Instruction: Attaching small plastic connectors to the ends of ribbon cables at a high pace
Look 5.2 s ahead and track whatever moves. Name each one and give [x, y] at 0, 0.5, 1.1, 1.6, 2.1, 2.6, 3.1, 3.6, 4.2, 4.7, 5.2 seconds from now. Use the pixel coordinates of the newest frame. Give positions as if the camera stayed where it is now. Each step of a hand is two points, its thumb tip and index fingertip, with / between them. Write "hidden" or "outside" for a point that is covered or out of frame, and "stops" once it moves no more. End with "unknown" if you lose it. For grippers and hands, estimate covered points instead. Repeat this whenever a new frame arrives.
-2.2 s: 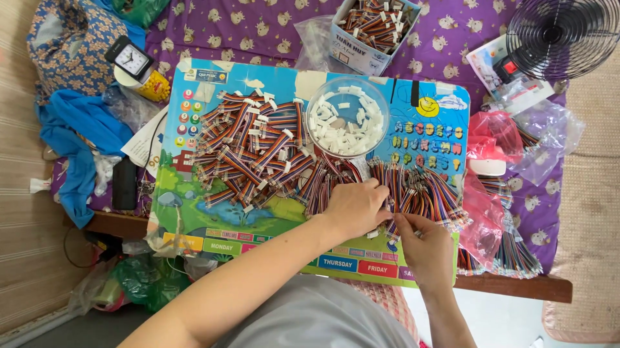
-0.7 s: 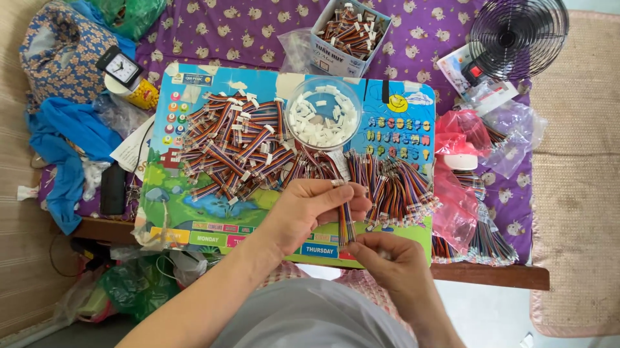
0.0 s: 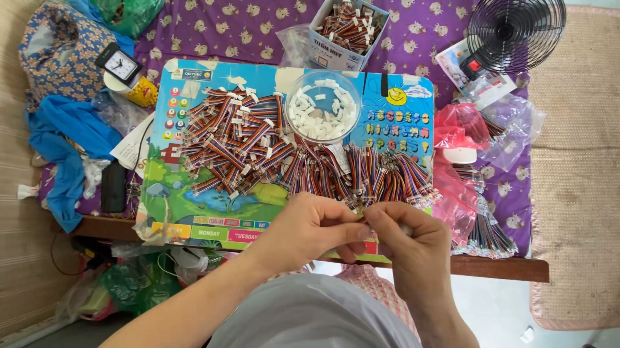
multicolored ribbon cable: [339, 230] [341, 224] [341, 227] [331, 240] [317, 243] [315, 243] [327, 233] [329, 227] [330, 224] [275, 153] [277, 154]
small white plastic connector: hidden [363, 218] [367, 230] [364, 240] [363, 243] [360, 244] [358, 236] [360, 230] [351, 227] [311, 174] [279, 133]
handful of white plastic connectors: [389, 245] [391, 248] [391, 258] [394, 271] [399, 271] [398, 270] [391, 247] [391, 244] [381, 243] hidden hidden
left hand: [370, 232]/[364, 244] [356, 226]/[355, 244] [358, 235]/[365, 242] [357, 243]/[357, 258] [351, 247]/[342, 260] [349, 247]/[344, 253] [350, 243]/[342, 249] [348, 230]/[334, 250] [341, 225]/[322, 245] [296, 162]/[297, 146] [343, 176]/[339, 188]
right hand: [371, 211]/[366, 219] [382, 222]/[375, 217] [375, 231]/[377, 227] [368, 251]/[360, 234] [370, 249]/[364, 238] [367, 249]/[364, 240] [359, 239]/[359, 232] [361, 237]/[361, 230] [349, 233]/[349, 227] [386, 215]/[377, 221] [371, 214]/[362, 221]

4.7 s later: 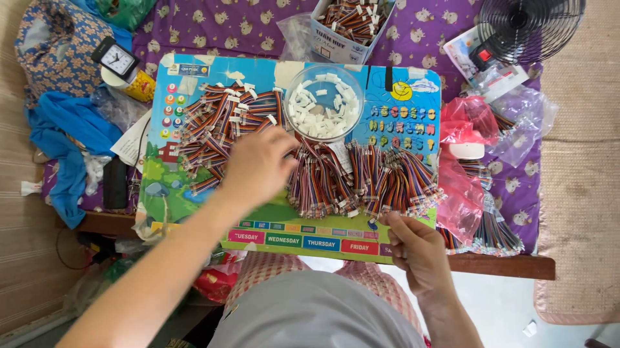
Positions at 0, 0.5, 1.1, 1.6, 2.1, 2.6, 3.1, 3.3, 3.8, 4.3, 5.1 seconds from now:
multicolored ribbon cable: hidden hidden hidden hidden [353, 176] [348, 192] [339, 223] [348, 244] [340, 227] [341, 230] [326, 237]
small white plastic connector: [312, 177] [280, 134] stops
small white plastic connector: hidden hidden hidden hidden hidden hidden hidden hidden hidden [370, 220] [359, 232]
handful of white plastic connectors: hidden hidden hidden [385, 238] [385, 241] hidden hidden hidden [394, 246] [398, 250] [403, 265]
left hand: [299, 163]/[299, 145] [348, 175]/[343, 187] [361, 193]/[353, 195] [355, 202]/[349, 203] [361, 187]/[350, 192] [363, 204]/[368, 207] [361, 204]/[371, 208] [373, 241]/[348, 254] [368, 212]/[368, 230] [362, 235]/[359, 252] [348, 237]/[337, 252]
right hand: [392, 218]/[382, 224] [376, 216]/[366, 222] [377, 218]/[376, 219] [370, 203]/[360, 205] [375, 203]/[365, 203] [352, 218]/[345, 221] [376, 226]/[362, 223] [367, 206]/[370, 237] [376, 197]/[354, 198] [373, 224]/[358, 207] [365, 238]/[359, 227]

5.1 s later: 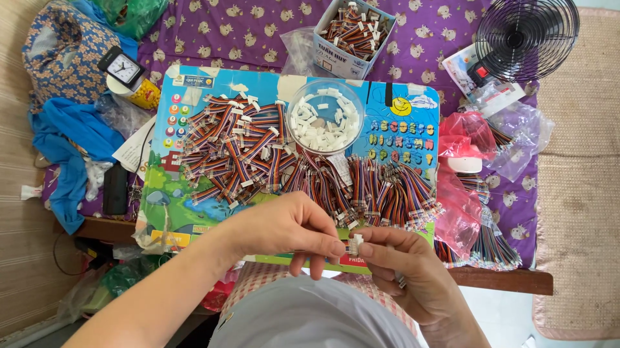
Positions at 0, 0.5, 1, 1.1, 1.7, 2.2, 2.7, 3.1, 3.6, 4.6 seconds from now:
multicolored ribbon cable: [325, 250] [319, 254] [316, 253] [317, 251] [325, 241] [323, 241] [317, 244] [275, 183] [259, 147] [259, 147]
multicolored ribbon cable: hidden hidden hidden hidden hidden hidden hidden hidden [359, 186] [347, 215]
small white plastic connector: [356, 245] [358, 251] [356, 249] [356, 247] [350, 240] [348, 242] [344, 247] [296, 178] [271, 128] [271, 128]
handful of white plastic connectors: [400, 278] [402, 283] [397, 278] [395, 276] [386, 253] [386, 254] [378, 258] hidden hidden hidden
left hand: [345, 251]/[334, 266] [344, 257]/[333, 269] [345, 257]/[338, 264] [344, 256]/[335, 264] [345, 251]/[330, 260] [345, 251]/[330, 267] [333, 249]/[311, 268] [285, 185]/[287, 198] [319, 193]/[319, 186] [354, 199]/[367, 198]
right hand: [362, 251]/[356, 239] [363, 254]/[354, 244] [360, 253]/[356, 244] [360, 250]/[358, 242] [349, 249]/[349, 239] [349, 251]/[349, 239] [342, 249]/[343, 243] [380, 228]/[371, 228] [349, 204]/[367, 204] [348, 240]/[351, 251]

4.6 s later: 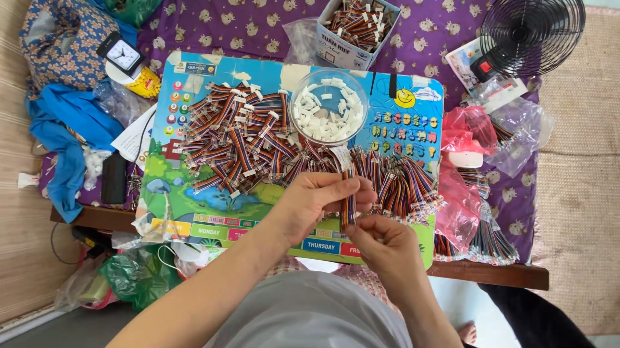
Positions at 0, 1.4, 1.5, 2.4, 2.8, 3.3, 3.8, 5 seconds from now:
multicolored ribbon cable: [348, 203] [334, 231] [332, 231] [318, 240] [311, 243] [298, 245] [306, 244] [315, 220]
small white plastic connector: hidden [366, 229] [356, 232] [345, 234] [351, 239] [350, 240] [352, 238] [340, 222]
handful of white plastic connectors: hidden [385, 252] [379, 254] [389, 266] [393, 272] [394, 272] [396, 269] hidden
left hand: [356, 186]/[368, 186] [351, 232]/[352, 247] [352, 235]/[349, 252] [341, 245]/[337, 263] [339, 247]/[329, 262] [339, 247]/[329, 261] [342, 245]/[331, 259] [330, 225]/[315, 245]
right hand: [348, 228]/[351, 239] [365, 234]/[353, 199] [358, 237]/[353, 211] [346, 246]/[339, 237] [360, 248]/[349, 238] [358, 249]/[347, 235] [361, 247]/[350, 233] [342, 232]/[338, 223]

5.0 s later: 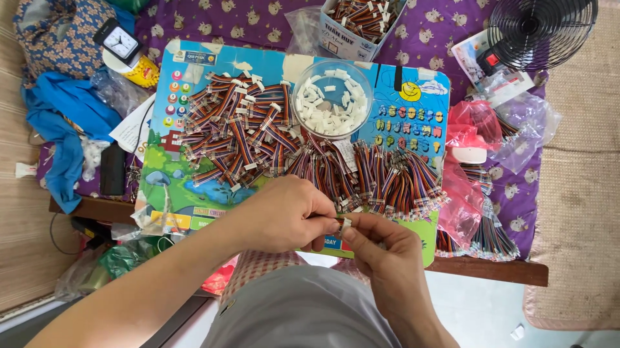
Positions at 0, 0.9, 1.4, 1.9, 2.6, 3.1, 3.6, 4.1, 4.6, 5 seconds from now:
multicolored ribbon cable: [320, 222] [269, 125] stops
multicolored ribbon cable: hidden [365, 174] [370, 186] [354, 244] [334, 220] [331, 233] [330, 228] [311, 238] [326, 230] [331, 229]
small white plastic connector: [345, 225] [279, 105] stops
small white plastic connector: hidden hidden hidden hidden [372, 222] [358, 224] [361, 234] [360, 238] [354, 230] [356, 230]
handful of white plastic connectors: hidden hidden hidden hidden [389, 244] [385, 255] [383, 259] [387, 251] [391, 242] [389, 240]
left hand: [333, 225]/[318, 245] [327, 188]/[330, 190] [375, 208]/[384, 203] [379, 235]/[375, 249] [352, 215]/[362, 218] [351, 239]/[355, 251] [352, 233]/[351, 248] [348, 243]/[335, 257] [344, 241]/[333, 253] [353, 239]/[337, 252]
right hand: [345, 231]/[341, 222] [370, 195]/[375, 198] [361, 215]/[359, 232] [383, 209]/[365, 210] [379, 220]/[366, 203] [366, 227]/[357, 214] [363, 243]/[352, 230] [369, 245]/[360, 232] [355, 238]/[352, 228] [358, 237]/[358, 231]

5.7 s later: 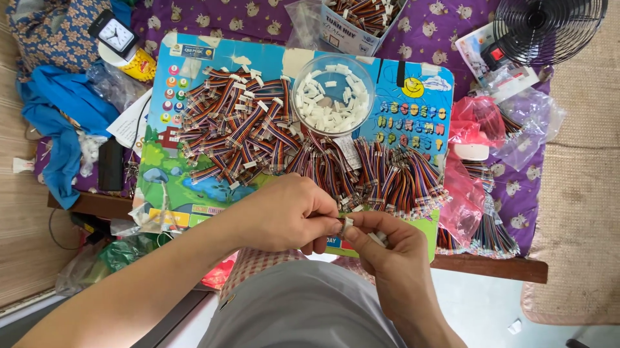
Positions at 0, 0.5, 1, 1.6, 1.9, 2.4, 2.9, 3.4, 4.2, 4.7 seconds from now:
multicolored ribbon cable: [322, 225] [328, 216] [286, 175] [249, 137] stops
multicolored ribbon cable: hidden hidden hidden [379, 171] [357, 178] [346, 232] [334, 216] [326, 236] [319, 250] [312, 252]
small white plastic connector: [347, 225] [347, 221] [309, 172] [259, 117] stops
small white plastic connector: hidden hidden hidden hidden hidden hidden hidden [360, 220] [352, 242] [353, 244]
left hand: [336, 227]/[320, 248] [339, 219]/[316, 228] [300, 179]/[294, 194] [335, 190]/[340, 191] [366, 195]/[367, 207] [364, 223]/[379, 226] [358, 208]/[364, 215] [346, 240]/[352, 251] [339, 258]/[332, 272] [342, 255]/[325, 268]
right hand: [346, 229]/[346, 225] [352, 228]/[353, 219] [366, 220]/[361, 221] [390, 183]/[390, 183] [363, 202]/[351, 201] [393, 202]/[365, 197] [384, 191]/[362, 177] [364, 223]/[353, 202] [360, 246]/[352, 234] [362, 250]/[355, 238]

